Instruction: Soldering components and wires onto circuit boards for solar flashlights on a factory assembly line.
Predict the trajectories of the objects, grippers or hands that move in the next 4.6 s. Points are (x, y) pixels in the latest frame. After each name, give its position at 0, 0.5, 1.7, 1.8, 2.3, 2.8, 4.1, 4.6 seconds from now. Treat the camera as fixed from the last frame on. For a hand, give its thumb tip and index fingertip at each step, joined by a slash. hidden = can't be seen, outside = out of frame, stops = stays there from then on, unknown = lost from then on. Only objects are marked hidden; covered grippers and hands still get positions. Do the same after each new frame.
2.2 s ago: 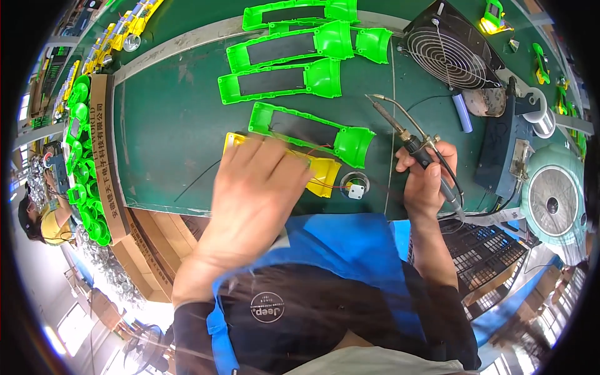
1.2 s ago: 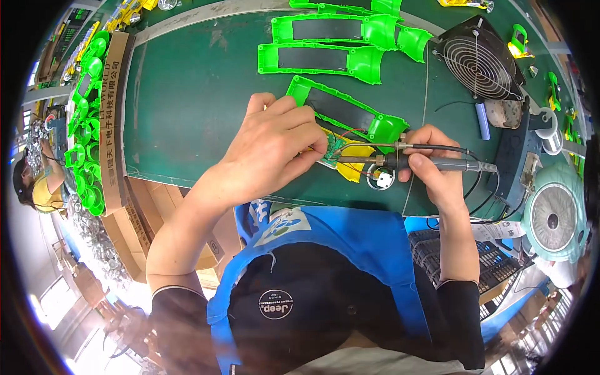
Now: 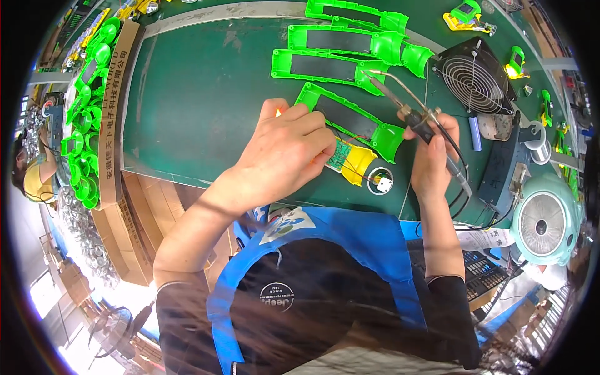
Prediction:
soldering iron with solder feed tube: (422, 128) (388, 188) (383, 181) (381, 183) (380, 185) (384, 183) (395, 90) (425, 136)
yellow flashlight body with circuit board: (333, 152) (307, 135) (318, 135) (320, 135) (321, 135) (320, 134) (310, 147) (318, 136)
green flashlight shell with solar panel: (349, 119) (349, 119) (349, 119) (349, 119) (349, 119) (349, 119) (349, 119) (346, 138)
green flashlight shell with solar panel: (328, 68) (328, 68) (328, 68) (328, 68) (328, 68) (328, 68) (328, 66) (373, 99)
left hand: (318, 155)/(326, 152) (312, 172)/(286, 153) (310, 174)/(301, 178) (311, 173)/(303, 178) (311, 173)/(303, 177) (311, 171)/(300, 177) (348, 122)/(356, 119) (300, 139)/(322, 133)
right hand: (437, 139)/(428, 117) (409, 199)/(397, 180) (383, 183)/(394, 175) (382, 185)/(394, 177) (378, 185)/(392, 176) (389, 187)/(401, 177) (380, 92)/(393, 69) (415, 133)/(430, 119)

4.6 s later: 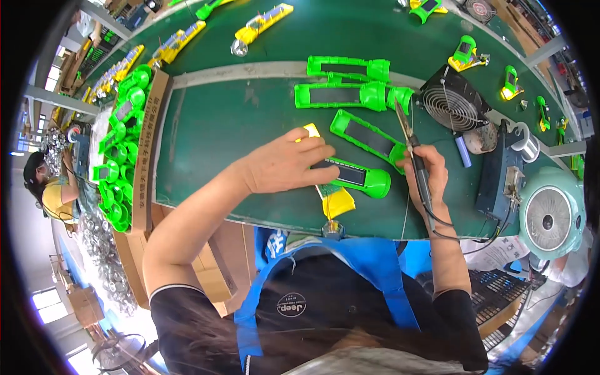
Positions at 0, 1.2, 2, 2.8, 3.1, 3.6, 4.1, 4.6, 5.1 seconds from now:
soldering iron with solder feed tube: (417, 164) (394, 145) (489, 197) (413, 197) (406, 200) (402, 200) (409, 196) (426, 161) (388, 129)
yellow flashlight body with circuit board: (325, 173) (363, 46) stops
green flashlight shell with solar panel: (349, 174) (340, 26) (340, 26) hidden hidden hidden hidden hidden hidden
green flashlight shell with solar panel: (369, 140) (363, 133) (359, 127) (359, 127) (359, 127) (359, 127) (359, 127) (359, 127) (354, 125)
yellow flashlight body with circuit board: (263, 23) (251, 81) (320, 167) (351, 156) (347, 156) (347, 156) (347, 159) (344, 160) (324, 175)
left hand: (311, 177)/(328, 171) (260, 80)/(266, 51) (299, 175)/(316, 156) (346, 163)/(349, 160) (341, 168)/(345, 163) (343, 166)/(347, 161) (342, 167)/(346, 163) (341, 168)/(345, 162) (350, 154)/(345, 149)
right hand: (409, 163)/(419, 149) (381, 149)/(392, 137) (490, 211)/(499, 197) (419, 198)/(421, 193) (408, 200)/(413, 198) (401, 205)/(411, 199) (412, 201)/(419, 194) (412, 175)/(430, 156) (373, 137)/(382, 116)

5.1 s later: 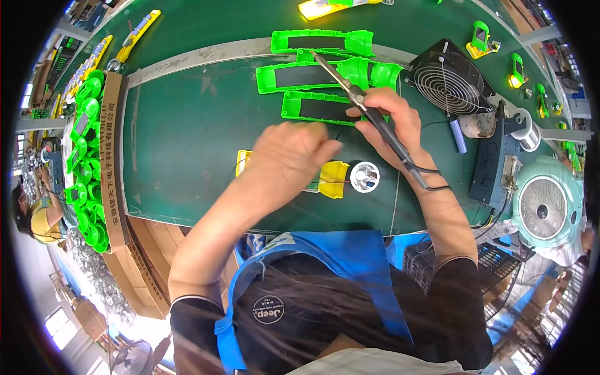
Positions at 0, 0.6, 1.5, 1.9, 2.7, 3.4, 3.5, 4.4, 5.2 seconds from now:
soldering iron with solder feed tube: (372, 114) (403, 160) (389, 154) (402, 154) (409, 154) (422, 159) (423, 159) (421, 149) (405, 164)
green flashlight shell with solar panel: (330, 109) (354, 146) (346, 150) (346, 150) (346, 150) (346, 150) (346, 150) (325, 150) (324, 151)
left hand: (328, 145)/(321, 139) (318, 135)/(320, 136) (311, 146)/(308, 146) (310, 144)/(307, 146) (307, 144)/(307, 146) (306, 144)/(306, 145) (311, 145)/(314, 144) (330, 156)/(336, 153) (329, 152)/(329, 154)
right hand: (354, 124)/(365, 99) (382, 169)/(399, 148) (383, 150)/(387, 145) (407, 151)/(408, 145) (420, 152)/(415, 147) (430, 160)/(426, 152) (431, 159)/(427, 151) (431, 141)/(421, 141) (406, 162)/(409, 155)

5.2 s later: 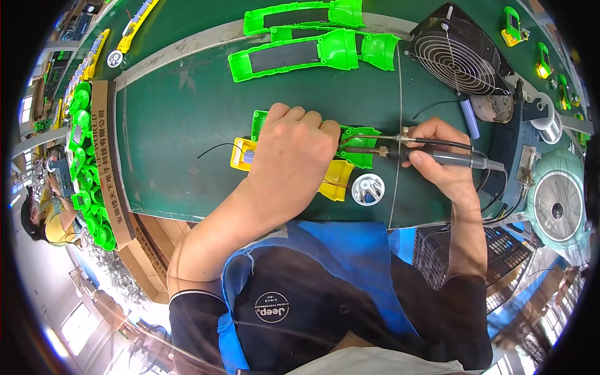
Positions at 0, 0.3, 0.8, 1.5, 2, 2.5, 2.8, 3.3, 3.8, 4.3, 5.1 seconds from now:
soldering iron with solder feed tube: (408, 154) (425, 162) (422, 163) (416, 176) (390, 178) (391, 183) (405, 166) (384, 74) (442, 145) (383, 121) (344, 103)
green flashlight shell with solar panel: (315, 139) (314, 141) (317, 138) (317, 133) (317, 133) (317, 133) (317, 133) (317, 136) (252, 164) outside outside
green flashlight shell with solar panel: (292, 55) (292, 55) (292, 55) (292, 55) (292, 55) (292, 55) (292, 55) (291, 55) (359, 110) (347, 110) (297, 80)
yellow flashlight body with circuit board: (291, 168) (291, 168) (291, 168) (301, 171) (305, 171) (306, 173) (306, 171) (297, 167) (263, 176) (265, 92) outside
yellow flashlight body with circuit board: (138, 22) (138, 22) (138, 22) (138, 22) (138, 22) (138, 22) (138, 22) (138, 22) (138, 22) (138, 22) (215, 177)
left hand: (319, 141)/(318, 143) (318, 144)/(319, 146) (324, 139)/(322, 140) (287, 177)/(298, 175) (295, 173)/(295, 177) (295, 175)/(295, 179) (293, 173)/(294, 177) (290, 125)/(288, 106) (239, 183)/(215, 162) outside (232, 172)/(223, 120)
right hand: (409, 152)/(413, 143) (430, 182)/(435, 150) (432, 185)/(430, 155) (423, 174)/(418, 162) (392, 172)/(393, 165) (390, 178)/(393, 170) (413, 170)/(409, 154) (363, 82)/(375, 54) (425, 154)/(441, 130) (366, 144)/(386, 124) (325, 109)/(331, 92)

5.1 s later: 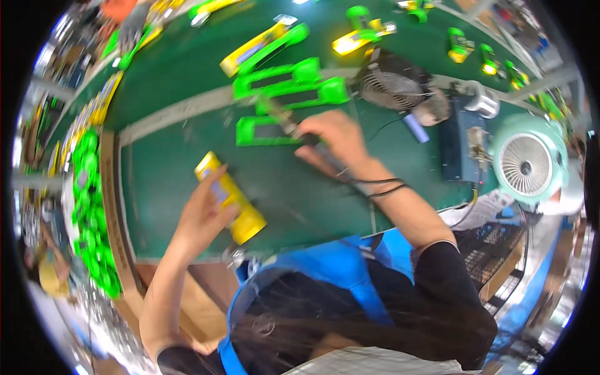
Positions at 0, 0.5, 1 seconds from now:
soldering iron with solder feed tube: (311, 141) (419, 186) (363, 187)
yellow flashlight body with circuit board: (230, 198) (286, 183) (285, 173)
left hand: (235, 209)/(222, 169) (285, 186)/(297, 171) (290, 186)/(290, 183)
right hand: (299, 149)/(301, 133) (421, 196)/(428, 182) (366, 185)/(368, 179)

